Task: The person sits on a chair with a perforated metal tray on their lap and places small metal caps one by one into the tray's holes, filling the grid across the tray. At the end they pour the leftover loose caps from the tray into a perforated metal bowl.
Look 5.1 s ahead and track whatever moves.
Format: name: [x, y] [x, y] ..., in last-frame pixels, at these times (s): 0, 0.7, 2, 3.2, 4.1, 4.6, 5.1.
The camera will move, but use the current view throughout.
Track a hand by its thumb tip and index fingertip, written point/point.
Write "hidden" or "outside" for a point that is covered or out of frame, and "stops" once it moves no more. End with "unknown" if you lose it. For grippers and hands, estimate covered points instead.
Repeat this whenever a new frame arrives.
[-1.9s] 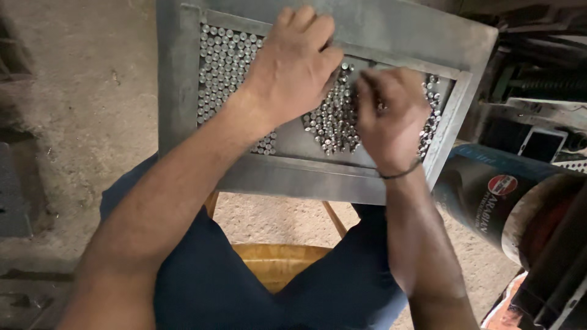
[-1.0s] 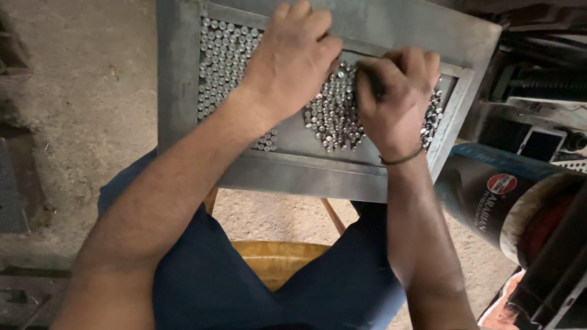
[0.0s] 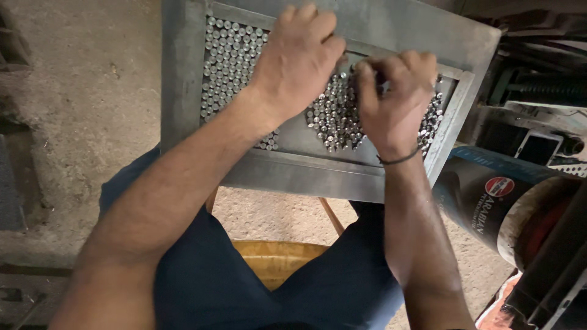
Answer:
left hand: [338, 61]/[330, 55] [342, 72]/[334, 68] [348, 59]/[335, 53] [341, 89]/[333, 81] [337, 73]/[327, 64] [330, 73]/[322, 72] [333, 75]/[326, 72]
right hand: [363, 68]/[366, 64] [374, 86]/[377, 84] [376, 82]/[380, 83] [367, 89]/[371, 93] [365, 90]/[368, 90] [363, 99]/[369, 98] [361, 97]/[371, 94]

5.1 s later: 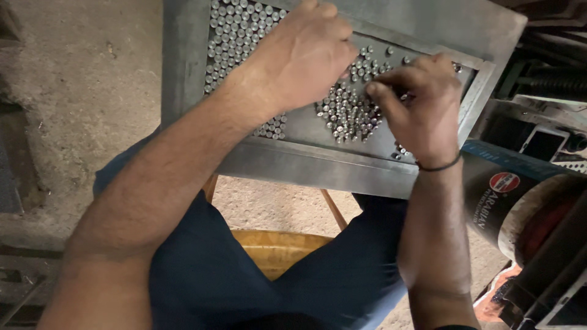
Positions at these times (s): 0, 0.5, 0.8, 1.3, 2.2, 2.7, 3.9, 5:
left hand: [342, 63]/[335, 60] [339, 50]/[332, 40] [338, 69]/[330, 61] [339, 55]/[332, 39] [339, 64]/[332, 55] [335, 80]/[329, 77] [336, 72]/[337, 68] [344, 86]/[337, 78]
right hand: [370, 87]/[380, 84] [379, 84]/[385, 84] [387, 92]/[392, 88] [382, 91]/[388, 87] [376, 97]/[382, 95] [380, 108]/[382, 102] [371, 97]/[375, 92] [365, 98]/[373, 98]

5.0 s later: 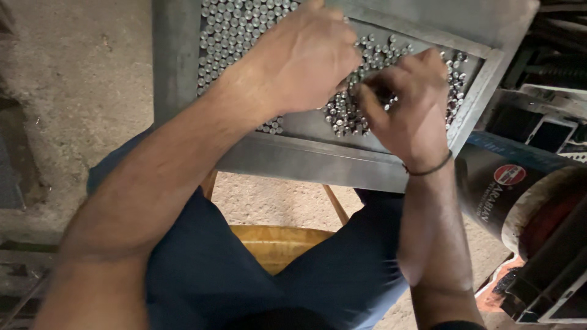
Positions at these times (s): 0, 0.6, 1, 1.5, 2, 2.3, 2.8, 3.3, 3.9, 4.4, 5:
left hand: [343, 78]/[335, 69] [346, 71]/[340, 67] [354, 78]/[345, 75] [352, 68]/[345, 66] [351, 85]/[344, 83] [351, 69]/[345, 66] [343, 94]/[338, 92] [339, 79]/[337, 80] [347, 81]/[338, 77] [345, 71]/[337, 66] [336, 83]/[333, 83]
right hand: [365, 90]/[373, 90] [373, 99]/[378, 98] [379, 93]/[381, 90] [384, 90]/[386, 90] [372, 105]/[376, 100] [370, 99]/[375, 97] [366, 97]/[377, 96] [362, 97]/[369, 97] [357, 100]/[365, 101] stops

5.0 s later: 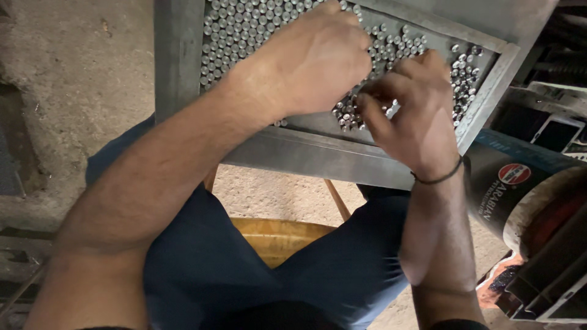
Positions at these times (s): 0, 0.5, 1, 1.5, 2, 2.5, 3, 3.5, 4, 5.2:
bunch of small metal caps: [349, 110] [345, 111] [347, 113] [349, 113] [360, 113] [346, 112] [346, 112] [353, 110] [358, 119] hidden
left hand: [344, 76]/[341, 76] [347, 67]/[343, 64] [339, 88]/[328, 87] [337, 82]/[326, 80] [340, 84]/[337, 86] [331, 69]/[329, 61] [336, 68]/[333, 64] [334, 66]/[333, 62] [348, 94]/[342, 93] [342, 99]/[334, 97]
right hand: [363, 98]/[370, 97] [359, 95]/[367, 93] [357, 101]/[365, 99] [361, 94]/[366, 90] [375, 89]/[384, 83] [353, 95]/[361, 91] [360, 114]/[364, 106] [366, 103]/[376, 99] [366, 108]/[376, 103] [348, 127]/[347, 118]

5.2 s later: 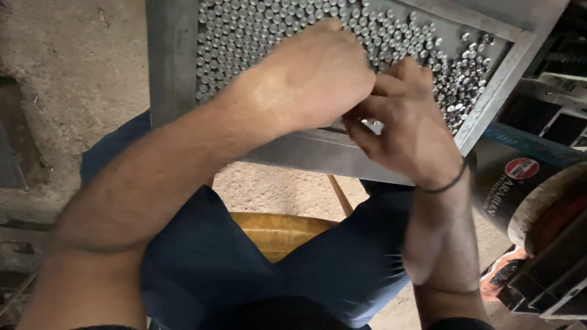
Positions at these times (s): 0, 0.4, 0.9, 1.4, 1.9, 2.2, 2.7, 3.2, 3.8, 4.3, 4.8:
bunch of small metal caps: hidden [358, 110] [355, 112] [377, 96] [348, 88] [355, 96] [361, 105] [364, 105] [365, 108] [369, 115] [364, 109]
left hand: [344, 93]/[336, 91] [344, 75]/[337, 72] [349, 81]/[344, 82] [338, 50]/[340, 46] [326, 16]/[338, 5] [340, 26]/[345, 23] [364, 49]/[358, 43] [359, 50]/[359, 45] [372, 54]/[365, 48] [373, 71]/[374, 63] [367, 45]/[372, 40]
right hand: [350, 122]/[349, 113] [371, 99]/[376, 95] [364, 110]/[365, 102] [454, 60]/[448, 48] [389, 72]/[380, 49] [408, 58]/[405, 47] [402, 72]/[402, 65] [415, 73]/[416, 65] [403, 80]/[407, 76] [396, 90]/[404, 85] [411, 81]/[415, 77]

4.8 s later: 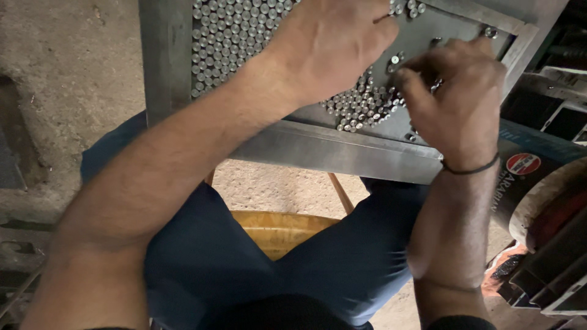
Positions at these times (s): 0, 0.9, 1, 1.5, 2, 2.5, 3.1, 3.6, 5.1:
left hand: [366, 38]/[371, 33] [367, 60]/[363, 51] [367, 56]/[365, 47] [358, 29]/[371, 18] [362, 50]/[368, 41] [356, 50]/[366, 41] [354, 42]/[365, 35] [355, 41]/[364, 33] [358, 53]/[353, 52]
right hand: [411, 75]/[416, 71] [386, 87]/[393, 81] [384, 83]/[392, 80] [396, 74]/[399, 75] [389, 88]/[397, 86] [382, 97]/[388, 96] [381, 94]/[389, 91] [375, 111]/[385, 107] [376, 95]/[383, 87]

